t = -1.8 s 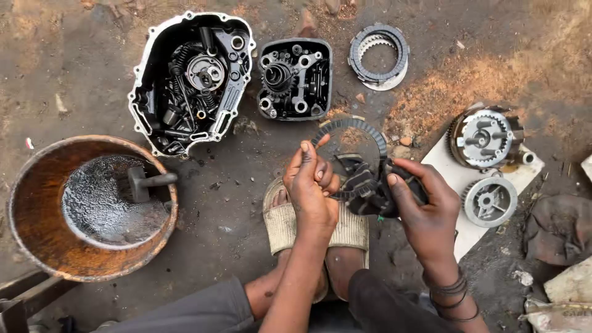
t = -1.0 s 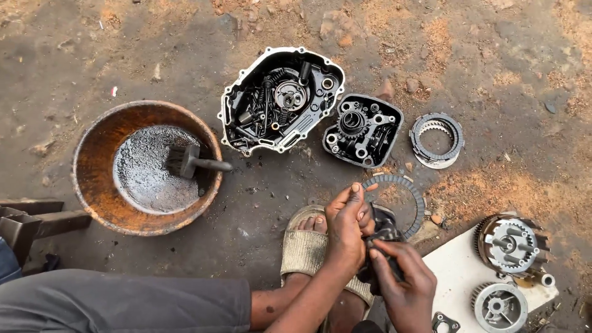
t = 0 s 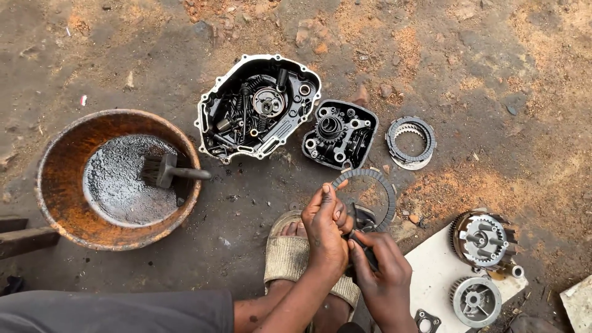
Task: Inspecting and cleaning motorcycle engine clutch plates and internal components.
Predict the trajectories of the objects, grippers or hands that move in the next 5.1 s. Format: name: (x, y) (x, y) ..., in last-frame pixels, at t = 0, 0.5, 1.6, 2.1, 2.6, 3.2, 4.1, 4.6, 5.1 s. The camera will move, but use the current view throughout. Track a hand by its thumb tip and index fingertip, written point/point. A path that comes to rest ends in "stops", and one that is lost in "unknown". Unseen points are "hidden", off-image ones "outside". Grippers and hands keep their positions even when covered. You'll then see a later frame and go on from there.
dark clutch friction plate: (363, 203) (354, 200) (366, 215) (374, 228) (373, 220) (421, 216) (473, 194) (444, 191) (449, 200)
dark striped rag: (364, 248) (369, 239) (388, 239) (386, 229) (385, 239) (393, 270) (423, 224) (416, 231) (397, 241)
left hand: (327, 185)/(345, 181) (322, 182)/(342, 179) (330, 188)/(348, 188) (359, 202)/(373, 206) (344, 195)/(362, 196) (340, 190)/(380, 194) (410, 228)/(413, 200) (399, 242)/(385, 189) (377, 219)/(383, 201)
right hand: (353, 245)/(360, 235) (378, 227)/(384, 223) (411, 220)/(415, 215) (394, 214)/(398, 201) (380, 261)/(383, 252) (438, 250)/(421, 249) (464, 225)/(453, 221) (447, 224)/(431, 215) (451, 229)/(441, 206)

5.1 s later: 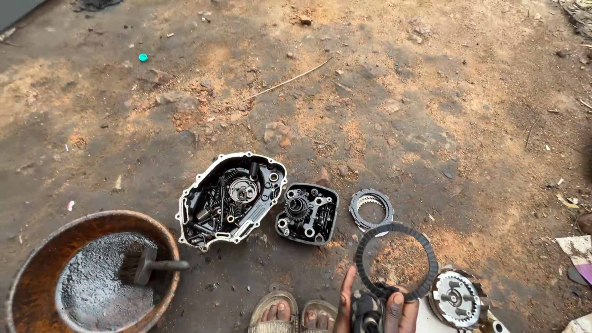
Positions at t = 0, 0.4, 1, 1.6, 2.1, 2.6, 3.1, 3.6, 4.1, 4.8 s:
dark clutch friction plate: (396, 263) (400, 261) (399, 263) (331, 266) (322, 282) (340, 296) (335, 295) (324, 292) (323, 285) outside
dark striped rag: (368, 311) (369, 300) (367, 304) (347, 310) (367, 328) (339, 309) (329, 305) outside outside outside
left hand: (350, 291)/(354, 272) (371, 306)/(365, 278) (366, 302)/(353, 279) (330, 283)/(302, 236) (265, 266)/(332, 244) (321, 272)/(352, 258) (312, 267)/(343, 249) (294, 262)/(331, 245) (284, 268)/(312, 235) outside
right hand: (402, 289)/(392, 268) (401, 291)/(401, 285) (400, 297)/(398, 290) (348, 298)/(354, 289) (389, 299)/(382, 279) (343, 271)/(346, 253) (321, 305)/(319, 285) outside/(357, 324) outside outside

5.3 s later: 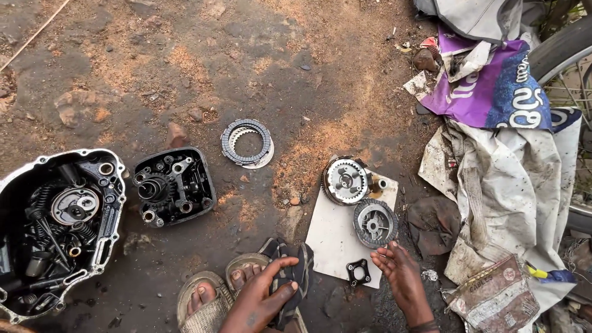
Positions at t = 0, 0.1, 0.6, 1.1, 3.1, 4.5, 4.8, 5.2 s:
dark clutch friction plate: (246, 142) (246, 142) (246, 142) (246, 142) (248, 167) (265, 276) (269, 276) (275, 273)
dark striped rag: (289, 273) (289, 273) (281, 278) (292, 256) (326, 256) (313, 259) (314, 269) (316, 264)
left hand: (296, 283)/(296, 267) (294, 282)/(296, 266) (282, 291)/(283, 265) (247, 288)/(250, 257) (223, 157)/(230, 137) (221, 266)/(237, 234) (235, 267)/(256, 231) (242, 272)/(256, 243)
right hand: (394, 245)/(386, 246) (390, 252)/(386, 247) (358, 270)/(355, 264) (338, 255)/(337, 253) (333, 314)/(337, 284) (295, 268)/(279, 239) (285, 274)/(277, 253) (310, 258)/(303, 238)

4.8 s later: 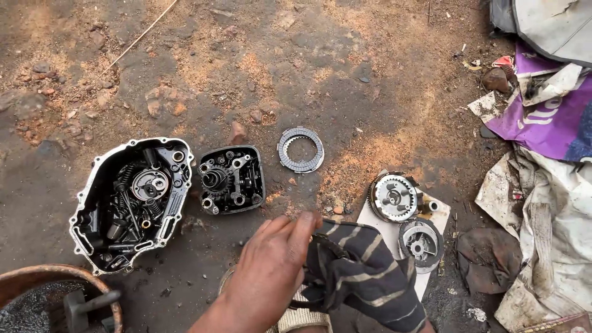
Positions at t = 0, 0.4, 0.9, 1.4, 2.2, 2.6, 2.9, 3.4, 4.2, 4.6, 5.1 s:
dark clutch friction plate: (310, 271) (313, 269) (311, 269) (305, 266) (272, 267) (296, 264) (280, 258) (290, 266) (295, 257) (290, 263) (266, 243)
dark striped rag: (364, 271) (359, 269) (358, 263) (347, 257) (336, 260) (336, 257) (343, 253) (339, 263) (339, 263) (339, 259) (360, 269)
left hand: (290, 253)/(316, 223) (295, 260)/(313, 235) (287, 254)/(299, 238) (280, 242)/(284, 223) (249, 247)/(252, 243) (257, 244)/(261, 241) (256, 236)/(260, 230) (272, 244)/(275, 234) (267, 251)/(271, 247) (261, 256)/(264, 245) (227, 230)/(209, 220)
right hand: (333, 271)/(329, 249) (354, 261)/(349, 240) (354, 261)/(343, 239) (336, 249)/(326, 241) (323, 263)/(313, 256) (331, 252)/(325, 239) (329, 244)/(323, 233) (328, 246)/(324, 241) (339, 264)/(339, 248) (322, 251)/(317, 238) (326, 258)/(327, 247)

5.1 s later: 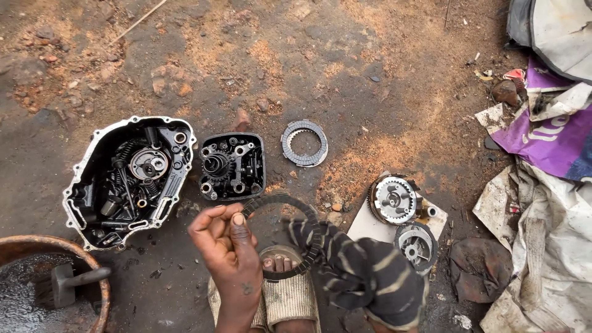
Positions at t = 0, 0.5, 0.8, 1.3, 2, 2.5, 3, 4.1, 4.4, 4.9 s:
dark clutch friction plate: (279, 237) (301, 242) (311, 247) (307, 253) (318, 266) (296, 240) (320, 246) (290, 239) (300, 233) (304, 242)
dark striped rag: (370, 272) (350, 266) (347, 262) (353, 266) (357, 263) (337, 271) (346, 264) (342, 272) (341, 268) (338, 260)
left hand: (242, 220)/(225, 208) (266, 239)/(254, 230) (274, 239)/(266, 227) (275, 236)/(277, 223) (295, 242)/(302, 230) (262, 249)/(248, 239) (283, 252)/(276, 235) (255, 253)/(241, 241) (272, 253)/(254, 238) (280, 233)/(267, 210)
right hand: (337, 258)/(338, 247) (337, 262)/(333, 245) (339, 260)/(342, 246) (345, 255)/(339, 245) (345, 250)/(346, 238) (312, 267)/(321, 244) (330, 259)/(354, 231) (313, 274)/(338, 234) (315, 264)/(325, 236) (316, 250)/(326, 238)

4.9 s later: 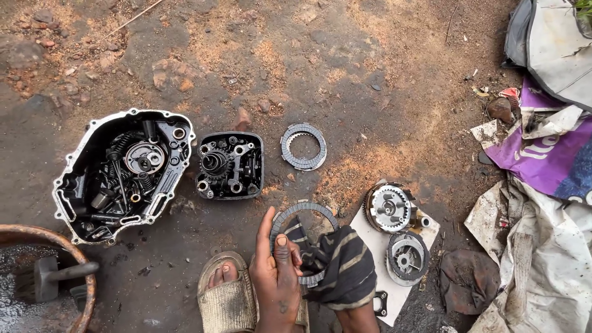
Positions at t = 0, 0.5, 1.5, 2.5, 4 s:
dark clutch friction plate: (304, 244) (284, 240) (299, 239) (300, 235) (365, 170)
dark striped rag: (337, 265) (339, 269) (336, 271) (337, 280) (375, 209)
left hand: (281, 235)/(268, 210) (254, 232)/(248, 209) (268, 248)/(258, 224) (263, 245)/(259, 222) (346, 257)/(351, 232)
right hand: (315, 253)/(326, 241) (309, 281)/(319, 242) (302, 263)/(303, 243) (353, 258)/(349, 247) (364, 219)/(379, 203)

